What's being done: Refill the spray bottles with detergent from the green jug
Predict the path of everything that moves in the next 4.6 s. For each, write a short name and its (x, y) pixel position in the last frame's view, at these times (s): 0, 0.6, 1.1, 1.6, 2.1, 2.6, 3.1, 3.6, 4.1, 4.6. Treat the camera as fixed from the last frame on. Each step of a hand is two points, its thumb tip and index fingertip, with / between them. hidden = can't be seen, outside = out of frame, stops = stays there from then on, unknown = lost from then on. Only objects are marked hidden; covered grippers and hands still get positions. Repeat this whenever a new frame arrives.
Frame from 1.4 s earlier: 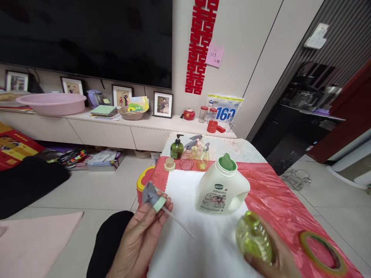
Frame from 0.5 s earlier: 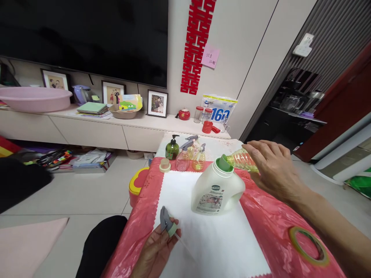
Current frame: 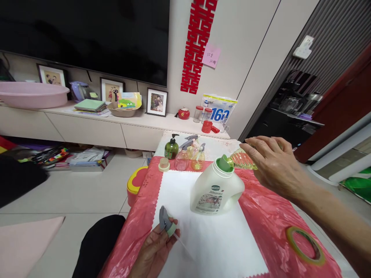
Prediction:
ribbed yellow translucent bottle: (246, 158) (256, 146) (254, 143) (275, 192) (218, 249) (194, 246) (192, 245) stops
gray trigger spray head with tube: (166, 222) (167, 222) (167, 223) (165, 218) (151, 213) (171, 227) (181, 229) (183, 232) (189, 230) (197, 235)
left hand: (167, 231)/(168, 219) (167, 230)/(168, 219) (167, 231)/(168, 218) (168, 226)/(167, 219) (155, 218)/(152, 214) (178, 238)/(176, 221) (184, 242)/(187, 226) (187, 243)/(187, 228) (190, 242)/(190, 228) (187, 245)/(193, 229)
right hand: (260, 160)/(244, 147) (256, 151)/(239, 146) (253, 148)/(238, 144) (263, 191)/(266, 164) (223, 259)/(216, 229) (190, 265)/(190, 223) (182, 262)/(187, 222) (197, 250)/(195, 226) (195, 241)/(191, 223) (194, 244)/(191, 226)

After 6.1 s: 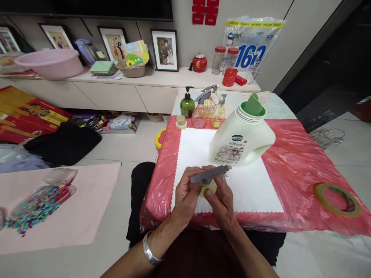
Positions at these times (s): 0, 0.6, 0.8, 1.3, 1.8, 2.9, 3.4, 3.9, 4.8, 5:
ribbed yellow translucent bottle: (207, 188) (205, 190) (207, 188) (206, 189) (208, 189) (206, 189) (204, 191) (201, 195) (195, 186) (184, 154)
gray trigger spray head with tube: (209, 175) (210, 177) (209, 177) (209, 178) (211, 179) (212, 177) (210, 179) (205, 185) (192, 168) (178, 133)
left hand: (200, 181)/(203, 174) (200, 179)/(202, 173) (198, 180)/(201, 173) (197, 177)/(199, 174) (201, 181)/(202, 176) (205, 180)/(202, 176) (202, 177)/(202, 177) (200, 181)/(203, 180) (206, 187)/(200, 166) (192, 159)/(186, 145)
right hand: (205, 186)/(204, 172) (210, 184)/(205, 173) (203, 186)/(208, 176) (204, 186)/(209, 173) (204, 187)/(206, 173) (210, 184)/(203, 175) (210, 186)/(204, 173) (208, 188)/(206, 175) (251, 176)/(255, 166) (266, 149)/(279, 135)

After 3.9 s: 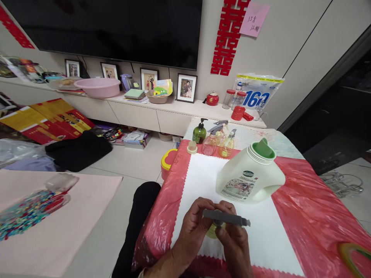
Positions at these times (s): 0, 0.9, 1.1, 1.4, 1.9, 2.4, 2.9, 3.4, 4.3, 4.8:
ribbed yellow translucent bottle: (213, 229) (206, 218) (198, 181) (203, 162) (207, 157) stops
gray trigger spray head with tube: (224, 219) (210, 199) (199, 164) (205, 143) (213, 142) (216, 141) stops
pale detergent jug with green spout: (249, 175) (249, 175) (249, 175) (251, 175) (263, 178) (264, 180) stops
left hand: (211, 214)/(213, 212) (214, 222)/(210, 197) (202, 186)/(198, 172) (206, 164)/(203, 151) (209, 161)/(208, 146) (209, 164)/(207, 145) (205, 208)/(203, 203) (196, 215)/(200, 225) (196, 218)/(191, 244) (194, 218)/(190, 247)
right hand: (218, 223)/(216, 208) (263, 216)/(266, 206) (276, 188)/(288, 174) (266, 176)/(268, 167) (280, 180)/(281, 173) (279, 187)/(279, 180) (269, 227)/(271, 220) (220, 231)/(211, 230) (218, 227)/(222, 246) (219, 226)/(223, 247)

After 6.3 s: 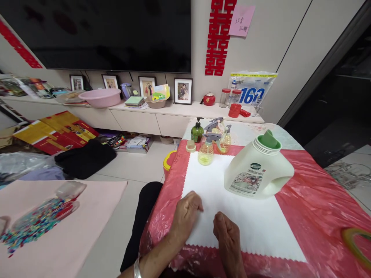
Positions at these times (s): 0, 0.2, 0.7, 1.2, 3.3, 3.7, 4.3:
ribbed yellow translucent bottle: (205, 154) (205, 154) (207, 150) (201, 200) hidden (203, 213) (203, 210)
gray trigger spray head with tube: (211, 137) (211, 137) (211, 137) (204, 179) (211, 198) (208, 195) (207, 194)
left hand: (198, 194)/(200, 209) (203, 173)/(199, 164) (211, 157)/(204, 143) (205, 205)/(201, 186) unknown

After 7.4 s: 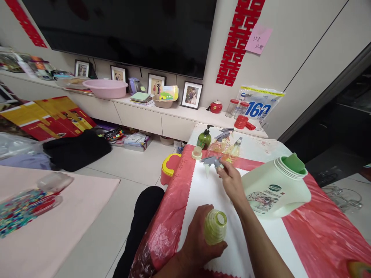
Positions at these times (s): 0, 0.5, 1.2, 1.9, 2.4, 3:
ribbed yellow translucent bottle: (215, 228) (215, 228) (216, 223) (210, 203) stops
gray trigger spray head with tube: (212, 162) (204, 170) stops
left hand: (219, 245)/(210, 209) (219, 246)/(210, 208) (226, 243)/(213, 206) (218, 214)/(207, 188) stops
right hand: (217, 166)/(217, 161) (207, 172)/(210, 169) (272, 234)/(270, 223) (292, 206)/(296, 197) (285, 186)/(283, 192) (286, 186)/(284, 191)

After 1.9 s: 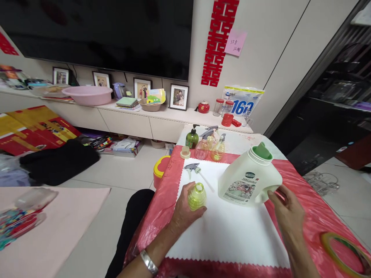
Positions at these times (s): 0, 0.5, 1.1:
right hand: (270, 191)/(274, 183) (266, 175)/(265, 180) (267, 175)/(267, 179)

